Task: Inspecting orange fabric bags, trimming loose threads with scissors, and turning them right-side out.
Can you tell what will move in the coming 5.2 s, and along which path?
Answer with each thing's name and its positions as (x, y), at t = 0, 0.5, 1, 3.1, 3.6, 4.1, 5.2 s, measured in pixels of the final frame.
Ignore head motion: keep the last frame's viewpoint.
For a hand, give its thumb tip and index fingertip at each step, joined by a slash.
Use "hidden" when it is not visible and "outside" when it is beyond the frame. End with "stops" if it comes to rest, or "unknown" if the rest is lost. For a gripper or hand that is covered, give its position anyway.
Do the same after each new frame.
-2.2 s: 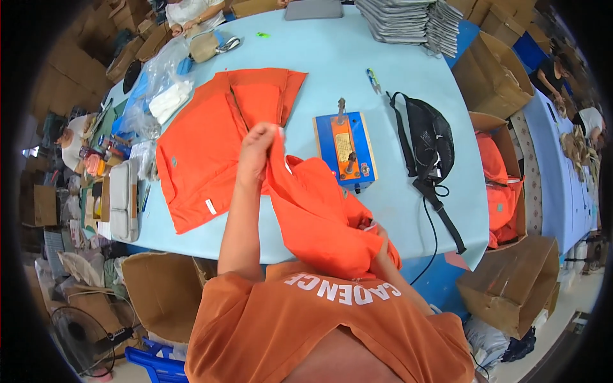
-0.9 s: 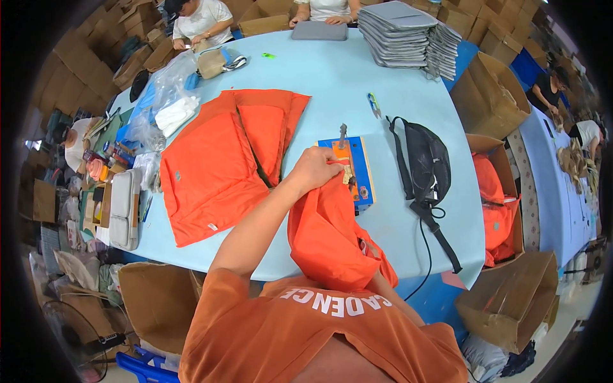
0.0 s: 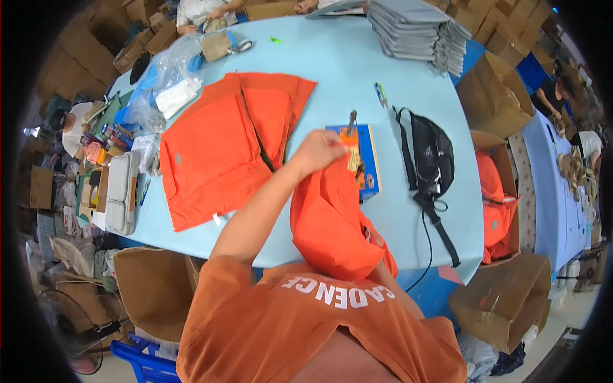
orange fabric bag: (331, 222) (309, 243) (307, 234) (117, 216) (389, 168) (560, 147) (505, 213)
left hand: (347, 150)/(341, 150) (265, 241)/(260, 207) (256, 242)/(264, 226) (40, 201)/(40, 190) unknown
right hand: (375, 224)/(368, 226) (322, 224)/(319, 219) (346, 229)/(345, 220) (167, 268)/(170, 245) unknown

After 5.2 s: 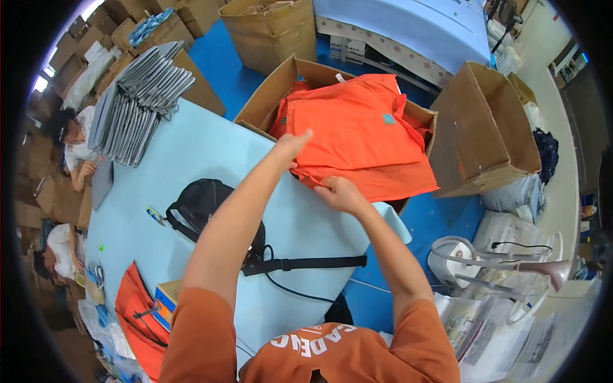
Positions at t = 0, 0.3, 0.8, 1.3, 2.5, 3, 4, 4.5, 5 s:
orange fabric bag: (356, 134) (349, 139) (367, 130) (371, 129) (373, 137) (395, 124) (364, 155) stops
orange fabric bag: (137, 335) (137, 335) (137, 335) (137, 335) (137, 335) (137, 335) (137, 335) (137, 335) outside
left hand: (312, 129)/(299, 140) (319, 154)/(291, 140) (313, 104)/(314, 98) (364, 161)/(359, 132) (346, 206)/(348, 192) (352, 202)/(353, 193) outside outside outside
right hand: (323, 182)/(327, 184) (409, 136)/(424, 133) (439, 158)/(432, 159) (414, 148)/(422, 140) (358, 150)/(364, 138) (338, 125)/(342, 128) (250, 317)/(260, 315) (224, 371)/(221, 362) (207, 347)/(204, 344)

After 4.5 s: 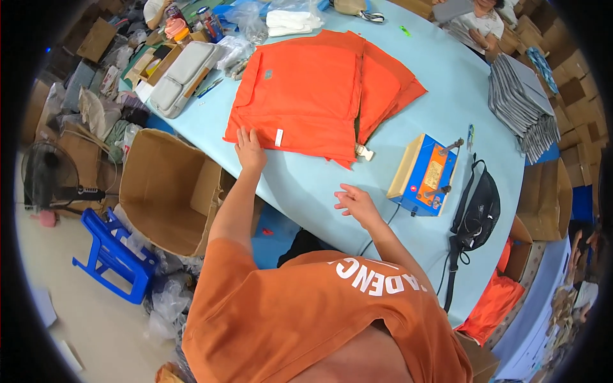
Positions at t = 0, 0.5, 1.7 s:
orange fabric bag: (299, 101) (298, 123) (272, 134)
left hand: (259, 147)/(254, 131) (276, 191)/(275, 189) (335, 133)/(326, 128)
right hand: (342, 194)/(342, 186) (355, 168)/(358, 165) (351, 153)/(346, 155)

